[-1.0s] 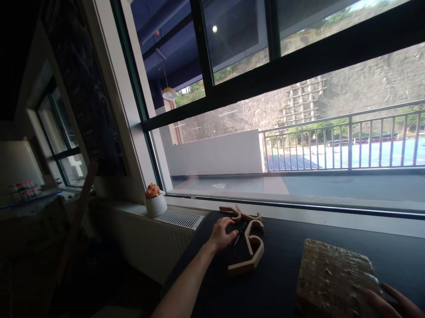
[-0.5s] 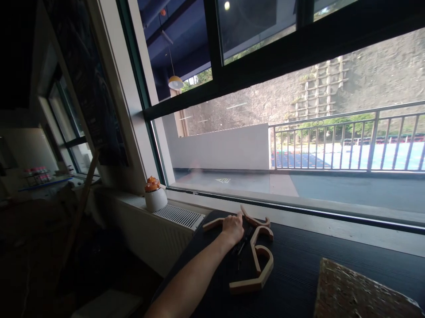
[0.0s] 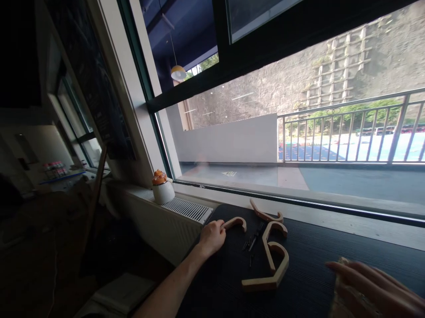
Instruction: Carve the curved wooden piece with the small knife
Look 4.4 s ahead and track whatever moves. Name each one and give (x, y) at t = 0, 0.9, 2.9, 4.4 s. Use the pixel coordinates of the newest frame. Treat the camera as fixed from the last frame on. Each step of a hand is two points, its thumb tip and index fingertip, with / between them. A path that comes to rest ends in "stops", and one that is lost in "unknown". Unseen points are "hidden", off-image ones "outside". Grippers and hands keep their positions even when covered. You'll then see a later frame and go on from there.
curved wooden hook with holes: (266, 216) (266, 216) (266, 216) (333, 233)
rough brown wooden block: (349, 299) hidden outside outside
small black-handled knife tool: (254, 241) (240, 240) outside outside
curved wooden hook: (234, 222) (228, 220) (228, 228) (228, 228)
left hand: (224, 230)/(226, 227) (243, 268)/(226, 224) (333, 307)/(322, 299) (381, 274)/(376, 265)
right hand: (301, 266)/(285, 248) (247, 243)/(242, 237) outside outside

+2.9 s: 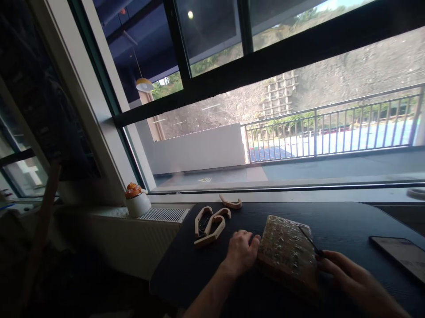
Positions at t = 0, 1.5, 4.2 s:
curved wooden hook with holes: (230, 204) (264, 202) hidden
rough brown wooden block: (288, 253) (288, 253) (254, 303)
small black-handled knife tool: (313, 246) (353, 272) hidden
left hand: (258, 237)/(257, 239) (271, 209)/(271, 207) outside
right hand: (320, 262)/(314, 257) (332, 264)/(329, 262) unknown

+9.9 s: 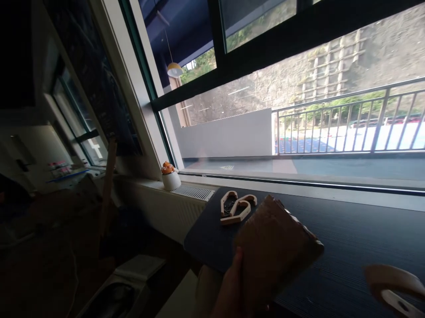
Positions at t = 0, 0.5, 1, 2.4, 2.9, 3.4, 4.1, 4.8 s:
curved wooden hook with holes: hidden hidden (384, 300) (294, 253) (271, 251) (270, 252) (308, 246) (277, 251)
rough brown wooden block: (276, 250) (294, 270) (302, 273) (317, 277) (322, 280) stops
small black-handled knife tool: hidden hidden outside (295, 208) (271, 212) (270, 211) (308, 203) (280, 212)
left hand: (241, 246)/(258, 257) (251, 249)/(247, 246) (257, 252)/(247, 238) (275, 290)/(267, 261) (276, 299)/(274, 277) (273, 290)/(274, 284) (286, 297)/(291, 282) (282, 290)/(281, 277)

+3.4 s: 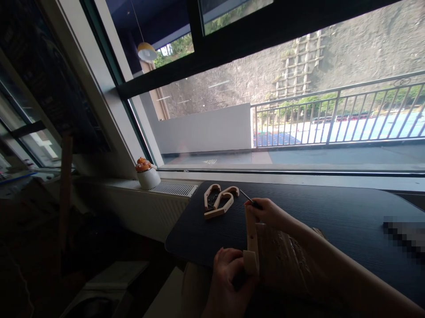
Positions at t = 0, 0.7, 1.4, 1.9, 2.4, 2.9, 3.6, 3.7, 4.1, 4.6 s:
curved wooden hook with holes: (252, 238) (285, 228) (258, 236) (274, 225) (289, 242) (317, 250) (274, 241) (278, 248) (286, 252) (297, 261)
rough brown wooden block: (292, 268) (292, 268) (292, 268) (292, 268) (292, 268) (292, 268) (324, 271) (328, 272) (334, 271) (330, 268)
small black-handled knife tool: (251, 201) (284, 189) (260, 200) (280, 189) (317, 218) (363, 220) (277, 198) (275, 204) (280, 200) (301, 199)
left hand: (256, 274)/(256, 268) (267, 278)/(271, 263) (263, 272)/(262, 261) (254, 265)/(249, 245) (272, 293)/(254, 243) (262, 267)/(243, 230) (265, 231)/(260, 235) (269, 231)/(261, 237) (277, 228)/(264, 227) (279, 227)/(269, 215)
right hand: (246, 208)/(244, 209) (278, 195)/(273, 193) (254, 206)/(251, 206) (272, 194)/(269, 193) (306, 221)/(302, 212) (351, 230)/(333, 223) (274, 206)/(267, 205) (273, 213)/(267, 211) (276, 211)/(269, 208) (292, 209)/(283, 201)

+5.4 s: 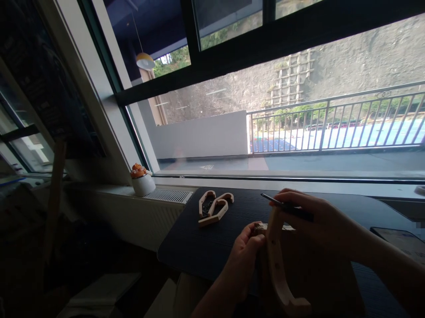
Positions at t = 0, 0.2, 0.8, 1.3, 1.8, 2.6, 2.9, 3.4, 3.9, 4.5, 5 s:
curved wooden hook with holes: (276, 261) (277, 260) (247, 224) (257, 238) (260, 240) (274, 249) (266, 245) (257, 248) (255, 244) (250, 234) (248, 233)
rough brown wooden block: (309, 269) (311, 270) (284, 232) (284, 237) (282, 237) (285, 247) (284, 247) (279, 250) (281, 248) (282, 237) (282, 235)
small black-handled knife tool: (288, 208) (288, 207) (328, 211) (326, 238) (322, 240) (285, 211) (276, 207) (260, 212) (261, 210) (278, 264) (271, 259)
left hand: (265, 235)/(268, 225) (265, 238)/(270, 227) (249, 222)/(248, 218) (257, 229)/(250, 212) (259, 231)/(253, 216) (255, 241)/(255, 223) (252, 239)/(253, 221) (252, 238)/(257, 225) (261, 238)/(257, 223) (252, 232)/(253, 224) (250, 230)/(250, 224)
right hand: (276, 214)/(269, 206) (279, 214)/(271, 206) (314, 216)/(313, 210) (315, 239)/(312, 231) (310, 240)/(307, 227) (275, 216)/(271, 210) (267, 214)/(263, 209) (254, 218)/(251, 216) (256, 216)/(249, 212) (271, 280)/(268, 255) (260, 263)/(256, 254)

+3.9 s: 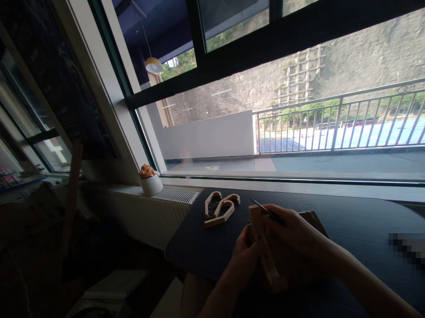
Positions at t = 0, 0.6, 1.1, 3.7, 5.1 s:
curved wooden hook with holes: (263, 247) (257, 237) (255, 236) (258, 240) (256, 245)
rough brown wooden block: (291, 254) (292, 242) (291, 239) (281, 236) (282, 239)
small black-handled knife tool: (269, 213) (287, 270) (280, 264) (287, 285) (281, 298)
left hand: (269, 242)/(265, 226) (260, 235)/(260, 226) (257, 233)/(258, 227) (244, 228)/(254, 225) (242, 228)/(256, 225)
right hand: (264, 218)/(256, 215) (280, 287)/(277, 260) (268, 268)/(264, 258) (279, 288)/(271, 263) (277, 297)/(272, 267)

